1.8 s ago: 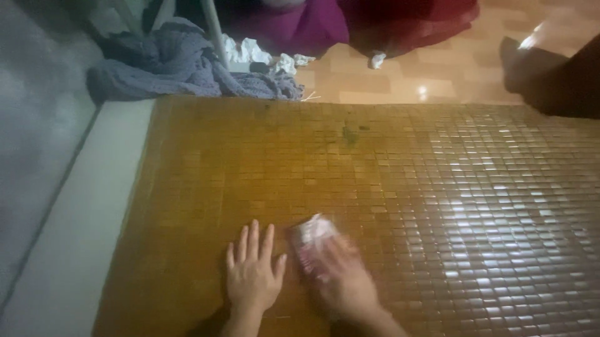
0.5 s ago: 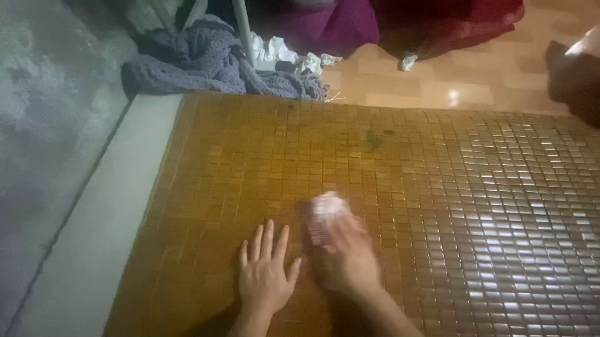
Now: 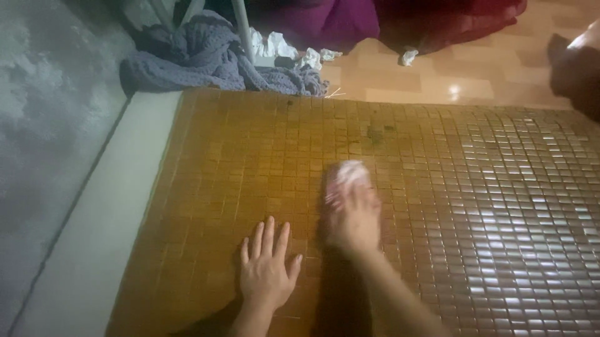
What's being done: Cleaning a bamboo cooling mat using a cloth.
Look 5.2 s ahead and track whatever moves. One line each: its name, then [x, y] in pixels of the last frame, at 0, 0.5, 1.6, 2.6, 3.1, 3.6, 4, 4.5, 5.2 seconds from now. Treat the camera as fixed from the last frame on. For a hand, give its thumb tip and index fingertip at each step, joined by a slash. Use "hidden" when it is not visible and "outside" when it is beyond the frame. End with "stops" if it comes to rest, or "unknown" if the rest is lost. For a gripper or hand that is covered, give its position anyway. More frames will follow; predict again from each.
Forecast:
pink and white patterned cloth: [349, 187] [394, 223] [335, 207] [325, 222] [349, 236] [399, 236] [318, 241] [399, 231] [331, 233]
right hand: [338, 216]/[347, 185] [377, 245]/[384, 213] [328, 235]/[333, 204] [322, 250]/[325, 220] [338, 265]/[347, 231] [382, 266]/[395, 234] [311, 276]/[316, 241] [383, 257]/[392, 226] [321, 267]/[327, 229]

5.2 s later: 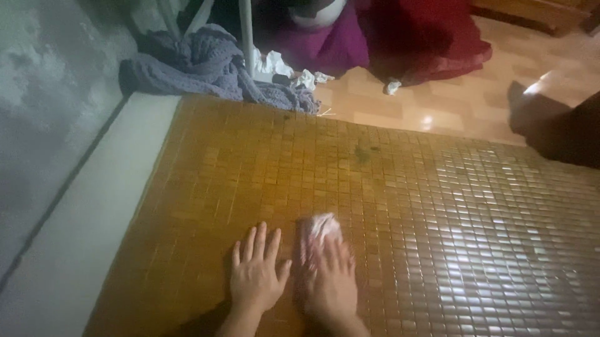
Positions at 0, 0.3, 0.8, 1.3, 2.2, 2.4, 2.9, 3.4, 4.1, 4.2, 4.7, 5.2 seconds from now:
pink and white patterned cloth: [323, 242] [311, 275] [309, 261] [304, 285] [330, 235] [329, 236] outside [369, 318] [390, 239] [388, 253] outside [291, 279]
left hand: [289, 262]/[276, 226] [288, 268]/[277, 233] [294, 272]/[307, 248] [292, 310]/[297, 283] [319, 253]/[320, 225] [316, 255]/[318, 226] outside/[332, 333] outside/[358, 306] [375, 258]/[379, 230] [376, 273]/[377, 244] outside [284, 313]/[278, 277]
right hand: [312, 273]/[320, 237] [298, 311]/[306, 274] [298, 288]/[311, 250] [301, 319]/[305, 278] [327, 254]/[332, 222] [323, 254]/[331, 225] outside/[353, 333] outside/[373, 306] [386, 256]/[395, 230] [386, 273]/[394, 245] outside [291, 307]/[289, 269]

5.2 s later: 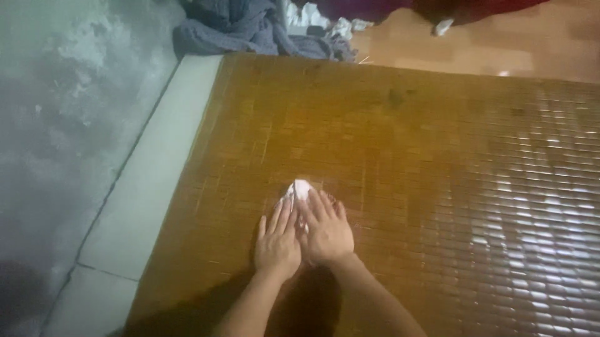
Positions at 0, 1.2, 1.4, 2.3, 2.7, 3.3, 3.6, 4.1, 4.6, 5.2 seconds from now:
pink and white patterned cloth: [301, 206] [259, 272] [236, 246] [194, 214] [209, 200] [273, 157] [216, 215] [262, 191] [281, 191] [235, 212]
left hand: [296, 233]/[291, 205] [247, 296]/[244, 262] [221, 266]/[198, 246] [210, 264]/[190, 243] [208, 259]/[185, 243] [211, 258]/[187, 238] stops
right hand: [298, 225]/[299, 197] [257, 307]/[258, 272] [234, 275]/[233, 244] [192, 238]/[193, 204] [203, 223]/[205, 192] [262, 178]/[266, 152] [217, 240]/[217, 207] [256, 219]/[258, 186] [281, 217]/[279, 188] [238, 240]/[235, 207]

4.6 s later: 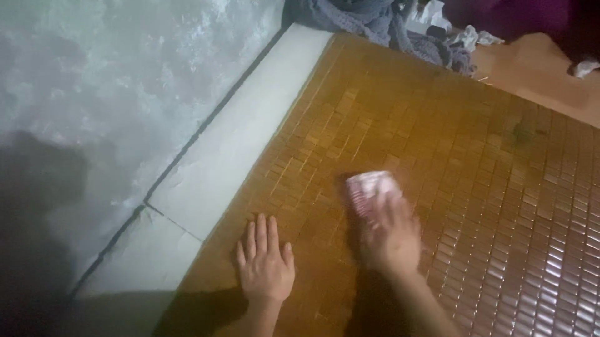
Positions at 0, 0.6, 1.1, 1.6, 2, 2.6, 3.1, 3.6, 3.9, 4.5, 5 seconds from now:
pink and white patterned cloth: [375, 198] [321, 205] [348, 209] [404, 189] [316, 220] [377, 207] [420, 283] [328, 278] [482, 317] [442, 328] outside
left hand: [286, 243]/[268, 215] [287, 243]/[269, 215] [289, 243]/[270, 217] [286, 243]/[268, 216] [287, 243]/[269, 216] [285, 244]/[266, 217] [297, 249]/[271, 221] [306, 255]/[284, 226] [310, 256]/[289, 225] outside/[429, 323] outside
right hand: [366, 226]/[375, 196] [317, 234]/[323, 199] [336, 240]/[352, 204] [384, 215]/[401, 183] [316, 245]/[324, 211] [376, 231]/[385, 208] [397, 304]/[416, 275] [322, 309]/[339, 272] [452, 329]/[486, 306] outside/[436, 331] outside

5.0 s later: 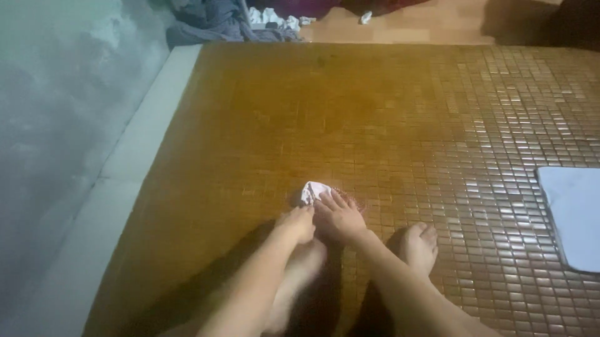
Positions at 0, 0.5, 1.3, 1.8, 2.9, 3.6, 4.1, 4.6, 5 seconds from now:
pink and white patterned cloth: [322, 198] [344, 155] [342, 142] [320, 117] [317, 114] [344, 103] [344, 105] [319, 118] [316, 120]
left hand: [313, 227]/[311, 209] [328, 169]/[343, 147] [335, 168]/[334, 147] [297, 143]/[296, 128] [303, 140]/[299, 121] stops
right hand: [321, 222]/[317, 199] [340, 175]/[334, 163] [355, 174]/[333, 159] [322, 136]/[319, 120] [317, 137]/[313, 119] [332, 126]/[331, 108] [338, 127]/[337, 110] [322, 136]/[316, 119] [311, 141]/[309, 120]

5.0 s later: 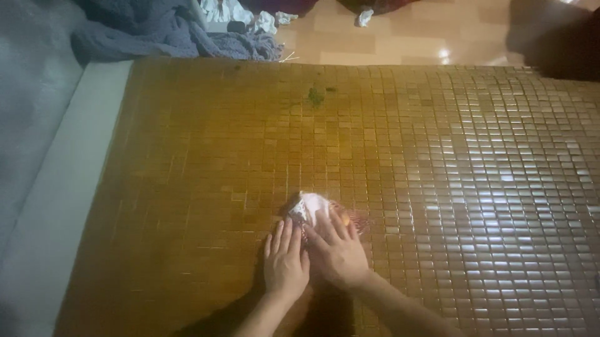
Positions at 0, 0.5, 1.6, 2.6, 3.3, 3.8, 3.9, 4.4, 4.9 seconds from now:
pink and white patterned cloth: [319, 217] [335, 203] [314, 178] [325, 201] [352, 194] [364, 203] [364, 187] [351, 267] [309, 203]
left hand: [306, 249]/[296, 222] [305, 252]/[297, 222] [299, 206]/[304, 177] [307, 243]/[319, 208] [345, 230]/[342, 197] [360, 252]/[356, 220] [359, 233]/[354, 202] [342, 306]/[345, 277] [300, 247]/[296, 214]
right hand: [313, 250]/[308, 217] [332, 240]/[330, 205] [309, 211]/[305, 182] [323, 249]/[319, 214] [350, 233]/[346, 201] [363, 244]/[365, 205] [358, 220]/[367, 183] [357, 302]/[353, 264] [307, 242]/[305, 204]

